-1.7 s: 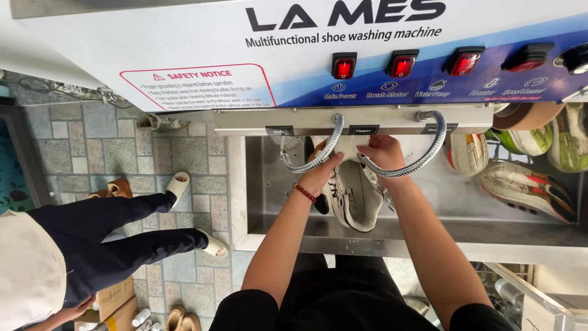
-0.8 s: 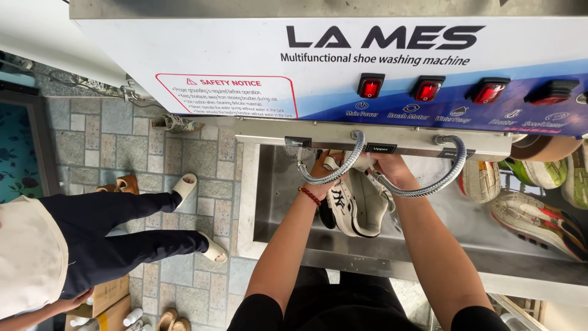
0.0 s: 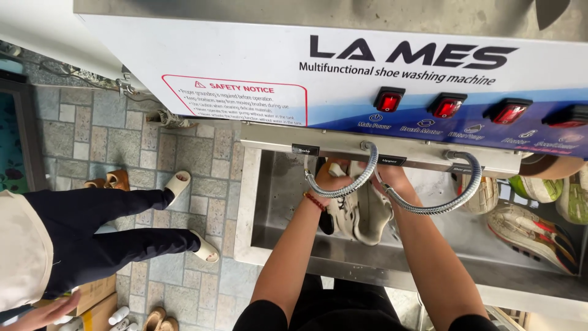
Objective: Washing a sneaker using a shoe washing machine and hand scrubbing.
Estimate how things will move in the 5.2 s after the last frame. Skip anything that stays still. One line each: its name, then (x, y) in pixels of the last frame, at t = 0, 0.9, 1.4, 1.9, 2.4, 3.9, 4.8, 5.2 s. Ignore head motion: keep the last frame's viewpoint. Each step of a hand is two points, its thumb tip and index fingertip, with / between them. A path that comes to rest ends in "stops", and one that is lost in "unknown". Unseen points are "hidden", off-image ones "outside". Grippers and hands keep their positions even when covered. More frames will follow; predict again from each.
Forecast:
left hand: (350, 181)/(351, 165) (354, 181)/(356, 171) (351, 182)/(349, 162) (353, 191)/(353, 169) (343, 169)/(342, 157) (352, 195)/(351, 169) (353, 188)/(350, 161) (351, 194)/(352, 173)
right hand: (363, 163)/(361, 149) (365, 160)/(361, 151) (368, 159)/(366, 159) (369, 159)/(361, 152) (372, 147)/(370, 150) (376, 165)/(373, 161) (371, 164)/(370, 156) (368, 166)/(368, 160)

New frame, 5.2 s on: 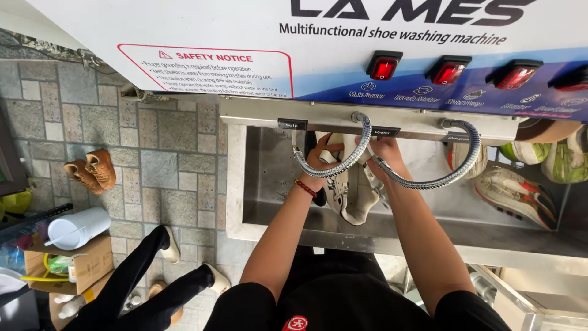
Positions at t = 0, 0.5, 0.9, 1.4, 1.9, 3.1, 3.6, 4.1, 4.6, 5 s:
white sneaker with black logo: (350, 182) (351, 183) (351, 182) (350, 180) (352, 173) (355, 170) (353, 169) (348, 182) (352, 167) (351, 170)
left hand: (342, 167)/(343, 146) (344, 168)/(339, 140) (343, 164)/(342, 143) (338, 160)/(338, 140) (333, 143)/(330, 127) (340, 130)/(339, 122) (342, 129)/(341, 120) (341, 146)/(336, 126) (350, 150)/(344, 136) (350, 129)/(343, 115)
right hand: (360, 138)/(360, 132) (361, 136)/(360, 130) (357, 133)/(355, 129) (351, 132)/(353, 120) (379, 116)/(370, 113) (368, 129)/(366, 122) (378, 116)/(372, 115) (367, 133)/(367, 129) (362, 131)/(368, 124) (362, 130)/(362, 130)

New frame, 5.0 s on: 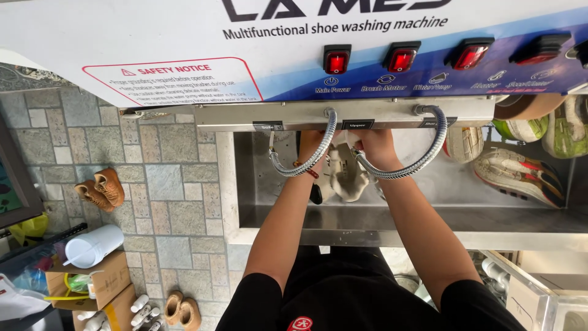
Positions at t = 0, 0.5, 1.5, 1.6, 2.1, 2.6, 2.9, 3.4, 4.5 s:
white sneaker with black logo: (345, 167) (341, 163) (343, 160) (343, 160) (343, 157) (338, 152) (337, 150) (339, 150) (322, 148)
left hand: (341, 127)/(333, 113) (335, 125)/(330, 114) (338, 133)/(332, 122) (340, 134)/(334, 124) (338, 131)/(333, 125) (337, 128)/(332, 119) (332, 127)/(327, 122) (323, 142)/(327, 140) (309, 151)/(310, 141)
right hand: (351, 127)/(351, 127) (344, 135)/(341, 130) (350, 129)/(349, 121) (350, 130)/(349, 129) (352, 127)/(348, 125) (353, 129)/(353, 134) (350, 128)/(353, 133) (334, 161)/(335, 154) (345, 119)/(352, 108)

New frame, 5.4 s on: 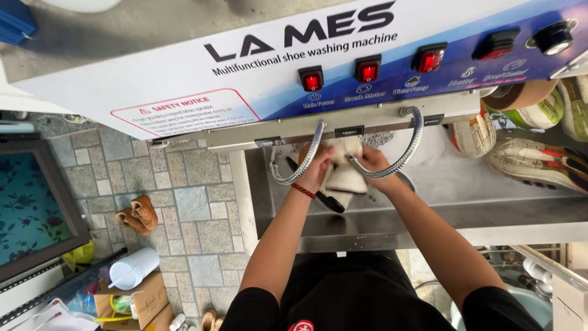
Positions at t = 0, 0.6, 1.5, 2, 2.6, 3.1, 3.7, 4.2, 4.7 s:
white sneaker with black logo: (345, 165) (340, 159) (344, 162) (346, 156) (345, 165) (340, 159) (333, 158) (336, 166) (345, 171)
left hand: (331, 149)/(325, 148) (329, 139)/(322, 122) (328, 138)/(324, 124) (330, 126)/(335, 124) (364, 175)/(340, 149) (355, 170)/(340, 156) (352, 151)/(310, 139) (350, 173)/(326, 164) (335, 166)/(325, 161)
right hand: (344, 164)/(345, 160) (349, 141)/(346, 132) (350, 144)/(343, 142) (364, 122)/(353, 115) (349, 147)/(345, 147) (354, 125)/(350, 119) (358, 113)/(349, 111) (355, 125)/(346, 124) (345, 156)/(344, 146)

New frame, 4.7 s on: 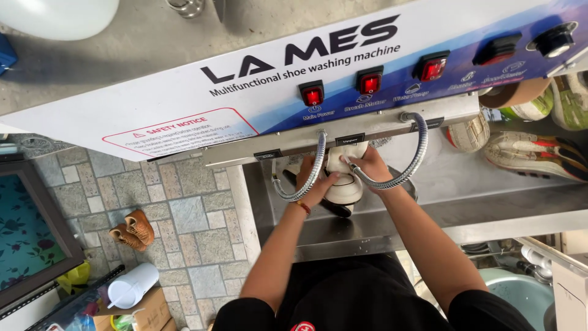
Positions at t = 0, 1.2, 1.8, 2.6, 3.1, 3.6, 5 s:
white sneaker with black logo: (344, 173) (342, 160) (341, 161) (342, 175) (342, 173) (339, 171) (343, 161)
left hand: (333, 168)/(323, 162) (321, 150)/(323, 143) (323, 149)/(327, 148) (332, 150)/(335, 150) (327, 144)/(328, 137) (313, 136)/(316, 133) (312, 133)/(315, 127)
right hand: (343, 158)/(341, 147) (362, 107)/(346, 110) (372, 103)/(346, 103) (351, 150)/(347, 139) (346, 148)/(341, 146) (348, 137)/(345, 133) (355, 134)/(350, 121)

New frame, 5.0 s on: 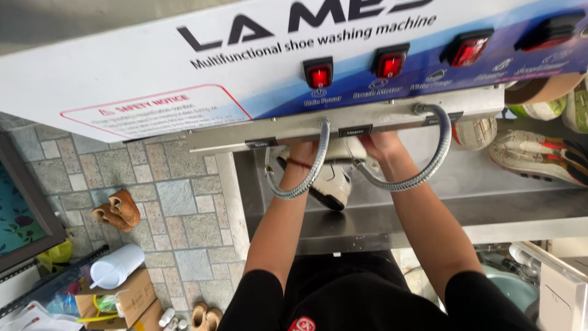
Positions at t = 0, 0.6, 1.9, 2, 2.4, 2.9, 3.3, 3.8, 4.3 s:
white sneaker with black logo: (342, 151) (342, 171) (339, 166) (340, 165) (337, 160) (334, 159) (336, 158) (336, 155) (341, 157)
left hand: (310, 119)/(313, 112) (328, 141)/(329, 132) (318, 138)/(317, 137) (322, 141)/(321, 140) (334, 133)/(333, 129) (323, 128)/(322, 123) (318, 123)/(317, 117) (319, 125)/(319, 116) (339, 182)/(312, 150)
right hand: (357, 123)/(352, 108) (345, 149)/(339, 144) (332, 145)/(332, 140) (335, 147)/(335, 140) (349, 131)/(345, 127) (352, 135)/(349, 126) (347, 130)/(346, 112) (351, 121)/(347, 111) (365, 149)/(363, 139)

